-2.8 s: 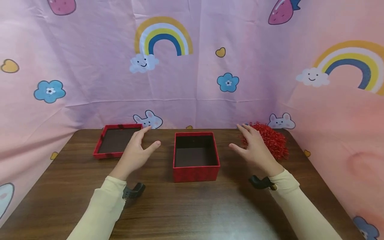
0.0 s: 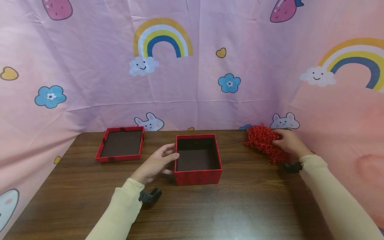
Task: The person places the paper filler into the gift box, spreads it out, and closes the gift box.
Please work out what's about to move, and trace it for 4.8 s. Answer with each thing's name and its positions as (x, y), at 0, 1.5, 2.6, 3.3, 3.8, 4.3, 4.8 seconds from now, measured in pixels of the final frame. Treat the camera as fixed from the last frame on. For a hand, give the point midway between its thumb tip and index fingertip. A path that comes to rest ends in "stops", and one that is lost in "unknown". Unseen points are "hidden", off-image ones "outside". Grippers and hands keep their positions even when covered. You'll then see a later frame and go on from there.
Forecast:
clump of red shredded paper: (263, 138) (265, 129) (266, 122) (272, 113) (278, 95) (285, 76) (283, 61)
right hand: (264, 137) (265, 130) (267, 119) (273, 109) (279, 89) (288, 67) (287, 51)

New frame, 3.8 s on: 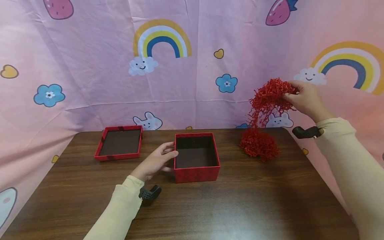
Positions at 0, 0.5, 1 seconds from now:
clump of red shredded paper: (274, 95) (280, 76) (278, 62)
right hand: (274, 89) (283, 69) (282, 53)

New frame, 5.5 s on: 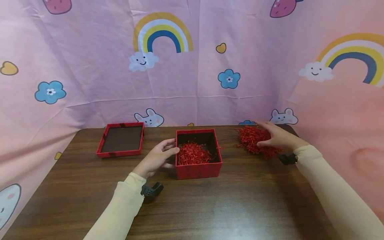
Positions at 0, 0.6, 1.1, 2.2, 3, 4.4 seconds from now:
clump of red shredded paper: (256, 141) (253, 140) (255, 141) (239, 144) (225, 133) (193, 106)
right hand: (248, 132) (250, 141) (253, 139) (238, 142) (223, 133) (196, 107)

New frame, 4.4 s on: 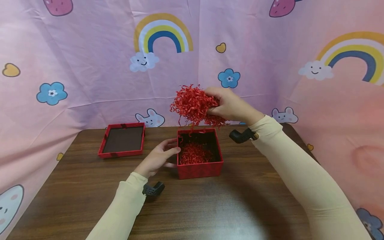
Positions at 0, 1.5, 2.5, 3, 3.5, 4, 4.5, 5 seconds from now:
clump of red shredded paper: (194, 105) (191, 144) (189, 152) (190, 152) (188, 154) (187, 153) (189, 153) (197, 152)
right hand: (197, 107) (189, 141) (187, 160) (183, 147) (186, 156) (181, 153) (184, 149) (195, 127)

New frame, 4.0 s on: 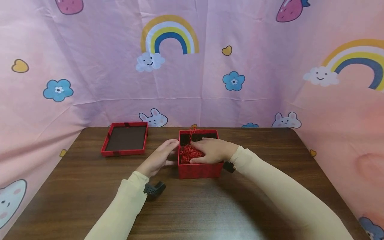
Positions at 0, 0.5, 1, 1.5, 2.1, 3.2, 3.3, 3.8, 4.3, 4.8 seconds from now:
clump of red shredded paper: (190, 154) (192, 154) (200, 153) (200, 153) (200, 153) (200, 153) (200, 153) (200, 153) (192, 155) (200, 153)
left hand: (172, 141) (174, 143) (173, 143) (174, 143) (174, 143) (171, 158) (171, 159) (169, 155) (170, 143) (185, 141)
right hand: (184, 154) (187, 150) (198, 128) (188, 130) (190, 135) (207, 141) (207, 142) (188, 140) (187, 152) (200, 139)

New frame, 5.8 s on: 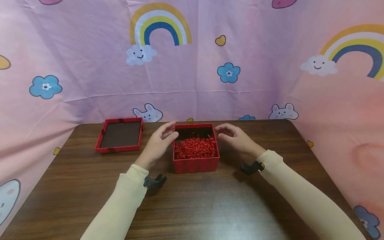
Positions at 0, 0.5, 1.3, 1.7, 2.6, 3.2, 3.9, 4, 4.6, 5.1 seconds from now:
red box lid: (120, 135) (120, 135) (120, 135) (120, 135) (121, 135) (124, 137) (148, 124) (154, 123) (184, 121) (190, 107)
left hand: (172, 129) (169, 135) (168, 136) (157, 131) (94, 135) (99, 140) (122, 128) (128, 126) (155, 125) (163, 116)
right hand: (211, 133) (208, 135) (208, 136) (208, 136) (208, 137) (208, 137) (207, 128) (201, 126) (201, 114) (207, 106)

